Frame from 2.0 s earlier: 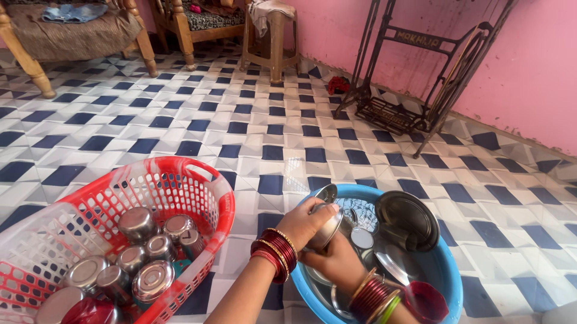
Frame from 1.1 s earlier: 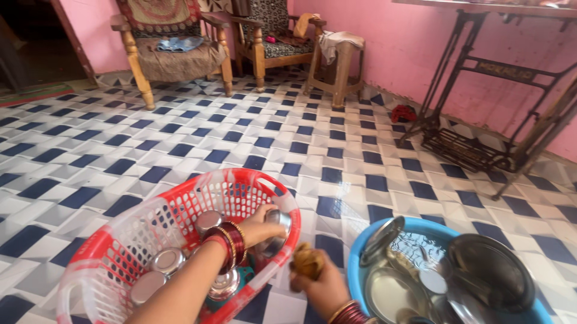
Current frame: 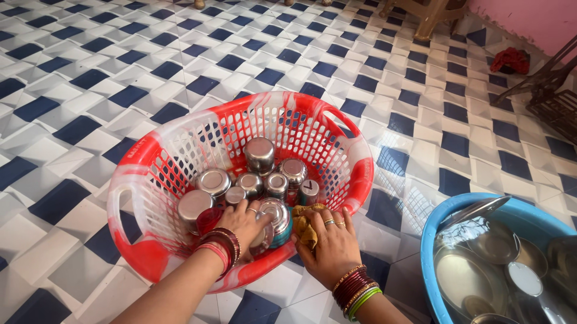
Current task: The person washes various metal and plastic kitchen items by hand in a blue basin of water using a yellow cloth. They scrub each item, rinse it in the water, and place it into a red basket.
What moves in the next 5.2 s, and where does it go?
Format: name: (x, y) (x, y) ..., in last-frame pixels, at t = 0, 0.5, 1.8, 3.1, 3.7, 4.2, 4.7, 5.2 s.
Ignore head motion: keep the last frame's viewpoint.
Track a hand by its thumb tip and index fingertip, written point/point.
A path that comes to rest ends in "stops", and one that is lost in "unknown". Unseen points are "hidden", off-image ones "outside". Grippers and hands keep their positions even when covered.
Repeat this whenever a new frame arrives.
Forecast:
small steel bowl: (261, 237) (255, 250) hidden hidden hidden hidden hidden hidden
yellow cloth: (306, 226) (306, 225) (369, 237) (308, 232) stops
steel pot with flared rim: (494, 319) (494, 319) (494, 319) (494, 319) outside (488, 306) (484, 295) (550, 293)
round steel lid: (275, 216) (275, 225) hidden hidden (265, 238) stops
left hand: (245, 261)/(271, 217) (261, 249)/(278, 237) (386, 268)/(409, 217) (426, 285)/(433, 270) outside (481, 321)/(486, 293) outside/(521, 280) outside
right hand: (294, 239)/(308, 210) (293, 239)/(306, 211) (413, 246)/(416, 230) (435, 298)/(433, 286) outside outside (522, 302)/(505, 304) outside

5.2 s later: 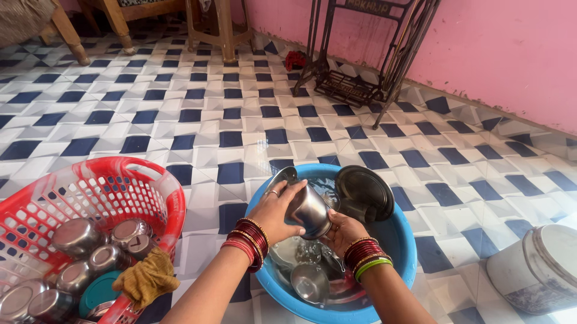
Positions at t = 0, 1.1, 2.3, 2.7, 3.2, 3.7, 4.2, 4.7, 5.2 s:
yellow cloth: (147, 279) (147, 279) (163, 281) (273, 220) (280, 243) (308, 244) (283, 211) (291, 208) (291, 236)
steel pot with flared rim: (308, 212) (275, 218) (65, 275) (197, 237) (270, 228) (279, 224) (276, 221) (273, 219) (270, 216)
left hand: (303, 235)/(305, 180) (272, 226)/(267, 182) (62, 244)/(69, 241) (190, 202)/(189, 207) (254, 196)/(261, 215) (292, 208)/(290, 238) (248, 175)/(267, 209) (252, 175)/(277, 210) (259, 177)/(275, 213)
right hand: (331, 209)/(322, 211) (294, 201)/(295, 202) (140, 271)/(145, 266) (281, 188)/(278, 198) (273, 228)/(273, 216) (300, 199)/(292, 210) (255, 237)/(270, 203) (257, 232)/(272, 201) (287, 196)/(286, 194)

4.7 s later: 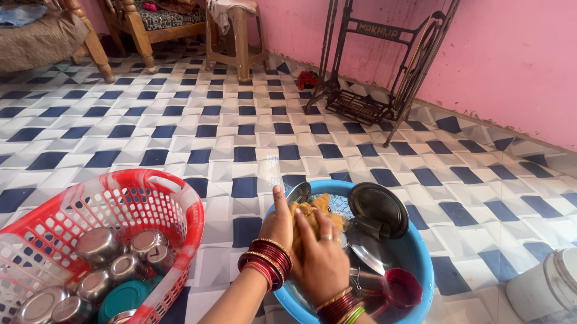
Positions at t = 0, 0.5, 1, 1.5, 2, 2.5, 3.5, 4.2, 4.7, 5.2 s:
yellow cloth: (311, 221) (309, 249) (320, 244) (303, 247) (315, 228) (336, 236) (323, 212) (298, 237) hidden hidden
steel pot with flared rim: (301, 228) (299, 225) (299, 225) (300, 220) (301, 215) (306, 224) (289, 214) (284, 213) (294, 219) (285, 234)
left hand: (278, 186)/(299, 221) (288, 188)/(299, 224) (292, 195)/(293, 238) (298, 192)/(298, 230) (283, 193)/(286, 217) (291, 188)/(293, 211) (271, 192)/(291, 211) (262, 191)/(282, 204) (287, 183)/(286, 202) (288, 199)/(286, 209)
right hand: (285, 241)/(300, 211) (311, 208)/(308, 206) (316, 203)/(301, 218) (310, 213)/(304, 210) (323, 229)/(333, 212) (322, 219)/(307, 206) (336, 181)/(330, 178) (274, 238)/(293, 220) (287, 256)/(279, 232) (279, 268)/(266, 239)

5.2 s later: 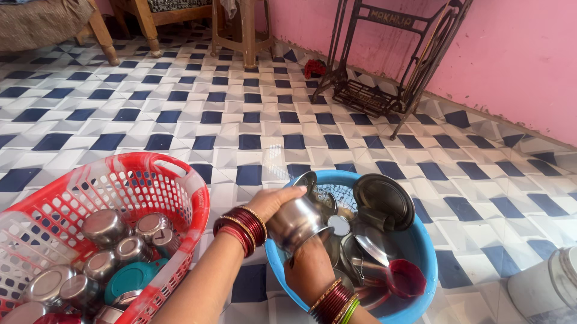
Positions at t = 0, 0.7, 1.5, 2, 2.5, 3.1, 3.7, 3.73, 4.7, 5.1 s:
yellow cloth: hidden hidden hidden hidden (313, 224) (245, 225) (167, 262) (167, 262) (158, 264) (159, 264)
steel pot with flared rim: (296, 223) (294, 222) (290, 226) (288, 224) (280, 200) (207, 207) (56, 230) (55, 231) (73, 233) (71, 240)
left hand: (301, 188)/(298, 197) (300, 192)/(297, 191) (297, 192)/(295, 202) (293, 194)/(288, 195) (280, 194)/(262, 171) (199, 204)/(177, 170) (49, 227)/(1, 208) (51, 227)/(4, 208) (76, 229)/(47, 218) (76, 235)/(59, 224)
right hand: (290, 257)/(277, 228) (288, 252)/(286, 234) (286, 260)/(281, 237) (277, 259)/(286, 232) (298, 222)/(313, 213) (220, 235)/(242, 218) (153, 275)/(152, 248) (153, 275)/(151, 248) (126, 263)/(134, 251) (131, 265)/(134, 249)

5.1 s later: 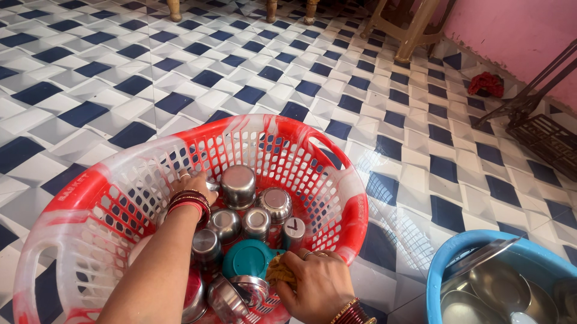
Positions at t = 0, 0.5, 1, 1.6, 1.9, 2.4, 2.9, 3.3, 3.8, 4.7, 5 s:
yellow cloth: (280, 269) (274, 265) (284, 294) (288, 286) stops
steel pot with flared rim: (200, 187) (190, 199) stops
shallow steel dish: (469, 310) (469, 310) (469, 310) (469, 310) (469, 310) outside outside outside outside outside outside
left hand: (215, 194)/(204, 174) (273, 216)/(267, 189) (320, 282)/(318, 248) outside outside outside outside outside outside outside outside
right hand: (281, 285)/(285, 260) (295, 294)/(291, 267) outside/(334, 316) outside outside outside outside outside outside outside outside

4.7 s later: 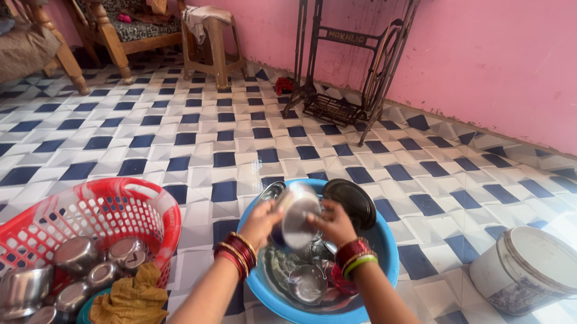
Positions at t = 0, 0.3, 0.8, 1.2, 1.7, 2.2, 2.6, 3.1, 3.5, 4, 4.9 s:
yellow cloth: (132, 298) (132, 298) (132, 298) (127, 303) (219, 245) (280, 215) (275, 192) (295, 203) (287, 222) (282, 200) (273, 232)
shallow steel dish: (296, 216) (289, 231) (150, 225) (88, 264) (166, 217) (264, 194) (265, 223) (264, 210) (261, 201) (258, 208) (255, 199)
left hand: (281, 209)/(285, 204) (278, 227)/(284, 225) (126, 212)/(133, 211) (65, 242)/(75, 242) (138, 197)/(148, 203) (246, 189)/(256, 189) (253, 194)/(275, 187) (254, 194)/(269, 196) (234, 188)/(251, 183) (246, 193)/(263, 187) (225, 184)/(242, 176)
right hand: (308, 217)/(322, 202) (301, 231)/(309, 213) (186, 242)/(196, 231) outside/(106, 293) (205, 233)/(211, 228) (242, 231)/(242, 198) (263, 192)/(267, 176) (284, 199)/(291, 189) (262, 234)/(269, 209) (251, 212)/(244, 191) (264, 231)/(275, 207)

